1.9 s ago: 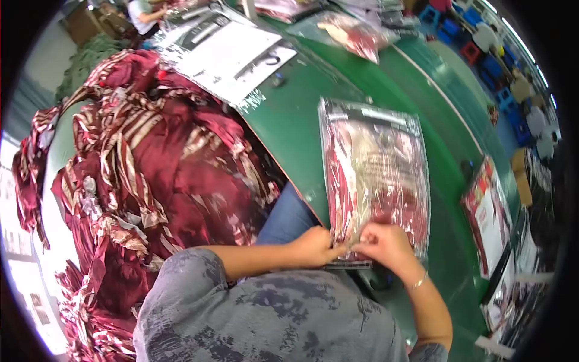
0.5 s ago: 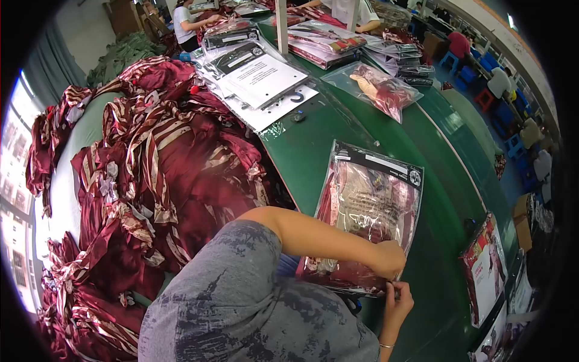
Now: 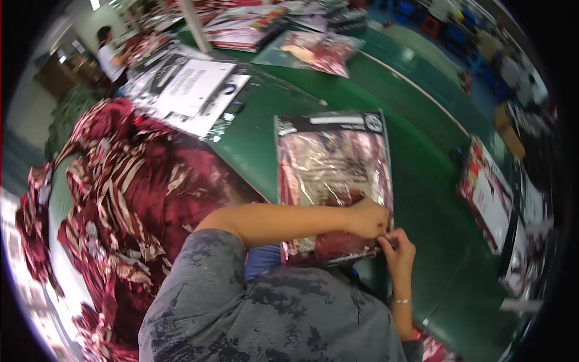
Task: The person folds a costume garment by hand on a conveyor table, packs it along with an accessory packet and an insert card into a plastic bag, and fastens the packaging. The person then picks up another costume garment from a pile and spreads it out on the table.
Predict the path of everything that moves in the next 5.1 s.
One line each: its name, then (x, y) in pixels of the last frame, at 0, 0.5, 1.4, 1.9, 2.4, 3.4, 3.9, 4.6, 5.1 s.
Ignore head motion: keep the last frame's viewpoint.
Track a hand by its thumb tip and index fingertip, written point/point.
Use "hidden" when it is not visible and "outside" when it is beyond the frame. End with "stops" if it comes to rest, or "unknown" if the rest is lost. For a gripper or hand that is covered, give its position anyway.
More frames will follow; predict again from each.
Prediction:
clear plastic costume package with insert card: (333, 186) (338, 187) (351, 192) (359, 194) (348, 194) (349, 191) (403, 175) (464, 148) (456, 152)
left hand: (382, 232)/(376, 230) (373, 240)/(373, 232) (371, 241)/(373, 235) (373, 243)/(374, 236) (376, 234)/(375, 233) (377, 246)/(378, 239) (376, 209)/(385, 204) (326, 183)/(334, 173) (325, 184)/(333, 172)
right hand: (380, 238)/(388, 238) (380, 244)/(384, 241) (379, 247)/(384, 242) (384, 241)/(388, 240) (379, 244)/(387, 244) (389, 246)/(393, 237) (417, 187)/(412, 181) (465, 188)/(460, 175) (462, 199)/(460, 186)

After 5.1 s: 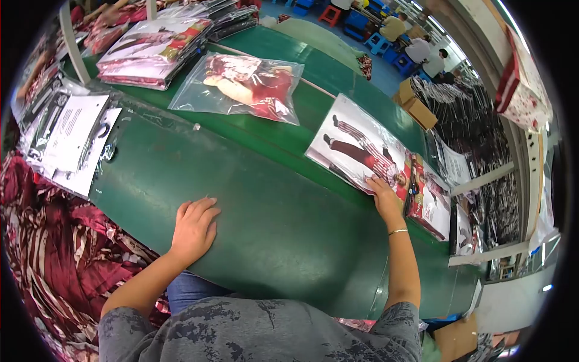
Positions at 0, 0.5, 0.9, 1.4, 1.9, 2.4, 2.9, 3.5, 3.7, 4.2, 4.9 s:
clear plastic costume package with insert card: (359, 149) (374, 173) stops
clear accessory packet with red and cream contents: (242, 85) (225, 82) (208, 193) hidden hidden hidden hidden hidden hidden hidden hidden
burgundy satin costume with cream stripes: hidden hidden hidden (76, 277) (84, 286) (106, 291) (197, 274) (199, 233) (225, 237) (293, 223) (350, 168)
left hand: (212, 225)/(217, 212) (210, 225)/(214, 213) (212, 227)/(215, 217) (208, 232)/(212, 223) (64, 262)/(60, 260) (216, 322)/(216, 318) (196, 294)/(187, 279) (142, 211)/(137, 163) (270, 208)/(260, 146) (213, 264)/(214, 234) (178, 171)/(178, 113)
right hand: (374, 195)/(369, 181) (272, 98)/(278, 103) (301, 209)/(293, 203) (368, 295)/(365, 295) (395, 280)/(397, 275) (175, 283)/(172, 280) (373, 259)/(366, 242) (378, 187)/(384, 171) (362, 190)/(372, 109) (511, 150)/(505, 125) (534, 214)/(534, 205)

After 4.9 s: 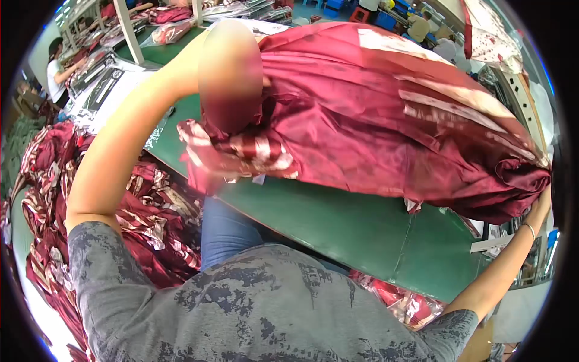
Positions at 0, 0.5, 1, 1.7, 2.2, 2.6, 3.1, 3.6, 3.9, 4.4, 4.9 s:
burgundy satin costume with cream stripes: (371, 122) (362, 113) (294, 230) (329, 102) (336, 129) (312, 174) (284, 210) (300, 200) (318, 207) (327, 202) (298, 181)
left hand: (259, 74)/(261, 48) (190, 21)/(194, 10) (116, 193)/(111, 179) (266, 24)/outside (224, 157)/(232, 140) (185, 230)/(191, 230) (188, 219)/(192, 219) (193, 128)/(188, 128) (207, 128)/(199, 125) (284, 89)/(278, 84) (264, 185)/(277, 165)
right hand: (546, 179)/(545, 172) (546, 212)/(545, 207) (508, 250)/(507, 245) (467, 199)/(472, 192) (469, 222)/(468, 216) (431, 288)/(427, 289) (411, 302)/(409, 304) (377, 179)/(381, 172) (411, 216)/(414, 210) (464, 233)/(464, 234) (420, 196)/(422, 185)

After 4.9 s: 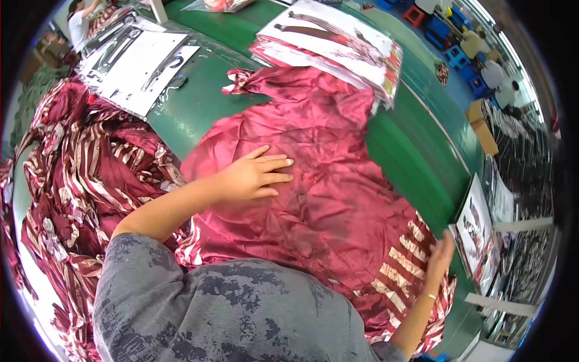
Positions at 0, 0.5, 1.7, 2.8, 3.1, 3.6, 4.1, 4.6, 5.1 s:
burgundy satin costume with cream stripes: (312, 199) (277, 202) (357, 241) (366, 249) (365, 251) (349, 237) (378, 261) (344, 239) (334, 245)
left hand: (272, 193)/(292, 174) (334, 113)/(356, 109) (292, 161)/(314, 153) (341, 221)/(362, 215) (331, 216)/(348, 207) (326, 200)/(339, 189) (350, 221)/(377, 223) (273, 226)/(297, 223) (351, 240)/(372, 193)
right hand: (439, 242)/(445, 230) (371, 153)/(402, 113) (414, 256)/(422, 246) (448, 351)/(448, 341) (440, 344)/(446, 334) (422, 283)/(421, 281) (495, 231)/(499, 216) (375, 249)/(381, 216) (423, 234)/(419, 230)

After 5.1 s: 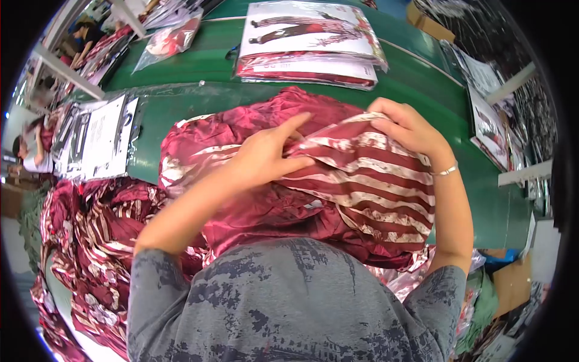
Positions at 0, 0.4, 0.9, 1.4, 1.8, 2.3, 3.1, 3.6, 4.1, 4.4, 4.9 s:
burgundy satin costume with cream stripes: (294, 176) (288, 181) (264, 165) (302, 167) (306, 163) (299, 161) (313, 161) (324, 143) (298, 173) (288, 175) (282, 167)
left hand: (308, 165)/(304, 117) (334, 164)/(337, 154) (175, 88)/(195, 75) (182, 138)/(189, 132) (169, 124)/(178, 119) (185, 143)/(184, 139) (204, 134)/(211, 113) (187, 102)/(187, 102) (186, 116)/(195, 101) (216, 145)/(226, 133) (202, 103)/(204, 97)
right hand: (373, 121)/(371, 121) (390, 107)/(381, 105) (437, 89)/(433, 92) (420, 126)/(427, 132) (423, 121)/(427, 127) (351, 169)/(351, 146) (424, 157)/(428, 161) (445, 138)/(445, 138) (424, 146)/(418, 134) (357, 155)/(358, 140) (413, 155)/(421, 158)

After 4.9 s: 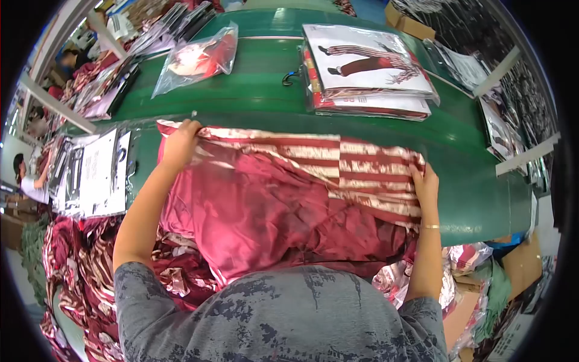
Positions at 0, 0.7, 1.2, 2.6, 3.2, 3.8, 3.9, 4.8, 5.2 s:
burgundy satin costume with cream stripes: (285, 195) (313, 194) (312, 192) (313, 200) (345, 222) (280, 196) (271, 203) (247, 198) (258, 202)
left hand: (197, 136)/(198, 130) (341, 170)/(343, 137) (375, 194)/(385, 167) unknown
right hand: (411, 165)/(419, 166) (417, 238)/(434, 231) (415, 255)/(414, 250) (460, 281)/(455, 278) (420, 195)/(395, 184) (396, 192)/(384, 183) (396, 193)/(388, 182) (384, 192)/(383, 177) (388, 197)/(384, 186)

